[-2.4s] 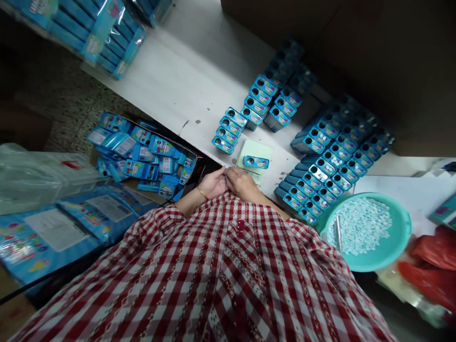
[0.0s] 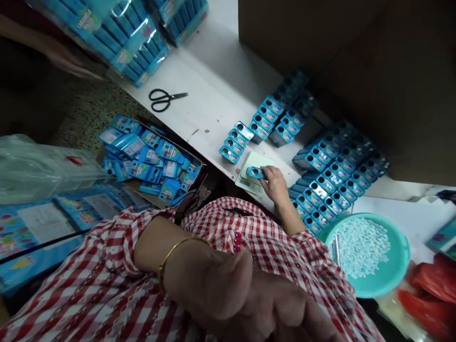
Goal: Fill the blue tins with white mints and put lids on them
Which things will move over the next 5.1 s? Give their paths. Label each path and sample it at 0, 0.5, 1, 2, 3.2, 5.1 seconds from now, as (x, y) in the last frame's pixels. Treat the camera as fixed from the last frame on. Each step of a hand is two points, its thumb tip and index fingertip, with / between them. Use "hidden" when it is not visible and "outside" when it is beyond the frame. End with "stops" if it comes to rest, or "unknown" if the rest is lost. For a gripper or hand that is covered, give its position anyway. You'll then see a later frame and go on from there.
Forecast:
blue mint tin: (255, 173) (277, 142) (272, 139) stops
right hand: (260, 179)/(260, 167) (279, 162)/(278, 151) (287, 200)/(285, 194) (273, 205)/(266, 199) (278, 190)/(282, 181) (315, 82)/(301, 78)

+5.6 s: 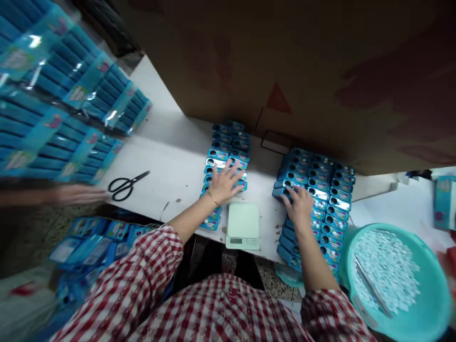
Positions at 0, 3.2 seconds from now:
blue mint tin: (286, 193) (271, 226)
left hand: (240, 186)/(244, 171) (244, 246)/(242, 240)
right hand: (281, 192)/(285, 185) (356, 264)/(358, 259)

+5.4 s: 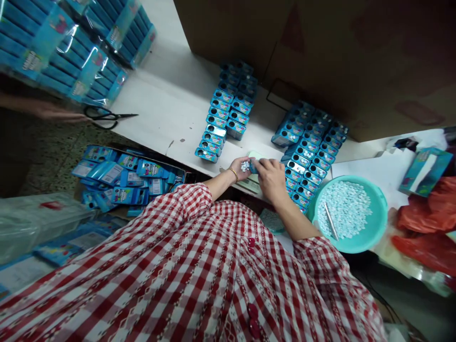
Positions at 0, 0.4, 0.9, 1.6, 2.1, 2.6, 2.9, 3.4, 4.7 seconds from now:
blue mint tin: (259, 166) (263, 167) (260, 167) (260, 167) (260, 166) (235, 138) stops
blue mint tin: hidden hidden hidden hidden hidden (281, 137) (282, 139) (246, 169) (255, 170)
handful of white mints: (245, 166) (234, 167) (223, 190) (219, 195) (215, 188) (204, 185) (207, 185) (213, 184) (222, 195)
left hand: (249, 158)/(255, 157) (238, 159)/(244, 158) (227, 181)/(234, 179) (225, 188)/(229, 187) (218, 181)/(225, 179) (207, 177)/(213, 174) (209, 177)/(215, 174) (218, 175)/(223, 177) (229, 193)/(237, 188)
right hand: (258, 172)/(251, 162) (264, 172)/(269, 165) (233, 195)/(230, 188) (222, 198)/(221, 199) (263, 172)/(266, 162) (248, 141)/(248, 133) (285, 139)/(282, 142) (258, 171)/(255, 174) (226, 200)/(223, 196)

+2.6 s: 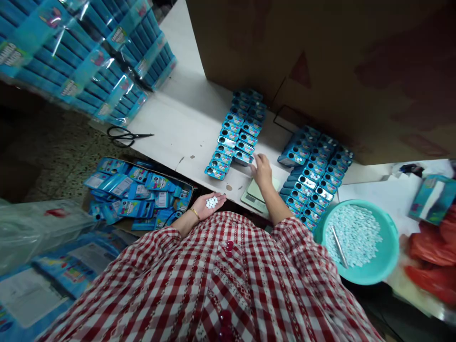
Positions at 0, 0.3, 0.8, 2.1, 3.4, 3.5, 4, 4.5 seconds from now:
blue mint tin: (289, 160) (289, 160) (253, 189) (262, 190) stops
handful of white mints: (212, 202) (214, 202) (221, 201) (229, 214) (231, 206) (226, 205) stops
left hand: (214, 194)/(220, 191) (216, 194)/(222, 192) (226, 193)/(230, 195) (235, 211)/(244, 207) (234, 198)/(239, 199) (230, 197)/(234, 197) stops
right hand: (257, 161)/(256, 153) (292, 160)/(289, 162) (265, 191)/(262, 194) (233, 220)/(230, 215) (271, 199)/(270, 191) (276, 197)/(277, 187) (266, 194)/(270, 181) (270, 199)/(274, 187)

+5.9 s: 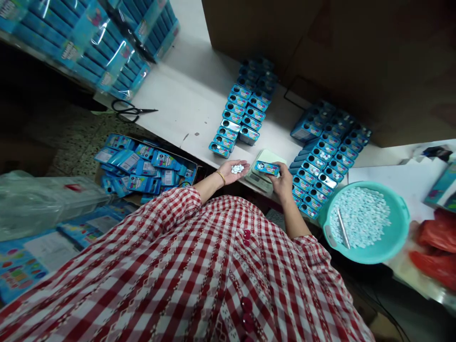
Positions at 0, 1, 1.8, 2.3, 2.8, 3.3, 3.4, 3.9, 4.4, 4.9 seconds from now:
handful of white mints: (237, 169) (235, 172) (242, 166) (244, 166) (244, 168) (244, 167) (240, 166) (226, 172) (222, 172) (216, 170)
left hand: (240, 161)/(246, 161) (239, 165)/(245, 164) (245, 158)/(253, 157) (247, 159)/(254, 158) (248, 159)/(254, 160) (248, 159)/(252, 160) (244, 159)/(248, 160) (230, 165)/(234, 163) (226, 166)/(231, 163) (219, 164)/(223, 162)
right hand: (267, 172)/(272, 165) (278, 177)/(289, 164) (268, 179)/(265, 167) (271, 179)/(269, 167) (269, 178)/(266, 167) (272, 173)/(273, 163) (274, 169)/(276, 161) (289, 171)/(299, 158) (277, 172)/(287, 157) (271, 172)/(278, 158)

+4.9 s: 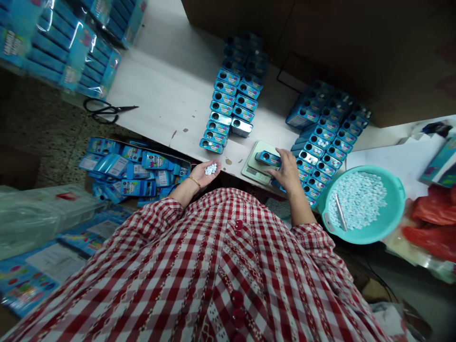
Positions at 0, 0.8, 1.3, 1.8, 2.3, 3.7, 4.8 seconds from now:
blue mint tin: (269, 159) (240, 136) stops
blue mint tin: (298, 120) (301, 118) (263, 157) (267, 160) (267, 160) (268, 159) (236, 160)
handful of white mints: (210, 169) (208, 171) (222, 172) (224, 185) (224, 186) (222, 177) (220, 169)
left hand: (213, 162)/(216, 160) (210, 164)/(213, 160) (225, 166)/(230, 163) (229, 175)/(235, 175) (229, 179)/(235, 178) (226, 171)/(233, 167) (222, 161)/(228, 158)
right hand: (267, 166)/(274, 150) (299, 122)/(298, 116) (270, 161)/(264, 158) (231, 185)/(227, 182) (232, 187)/(228, 185) (275, 164)/(280, 154) (240, 166)/(237, 153)

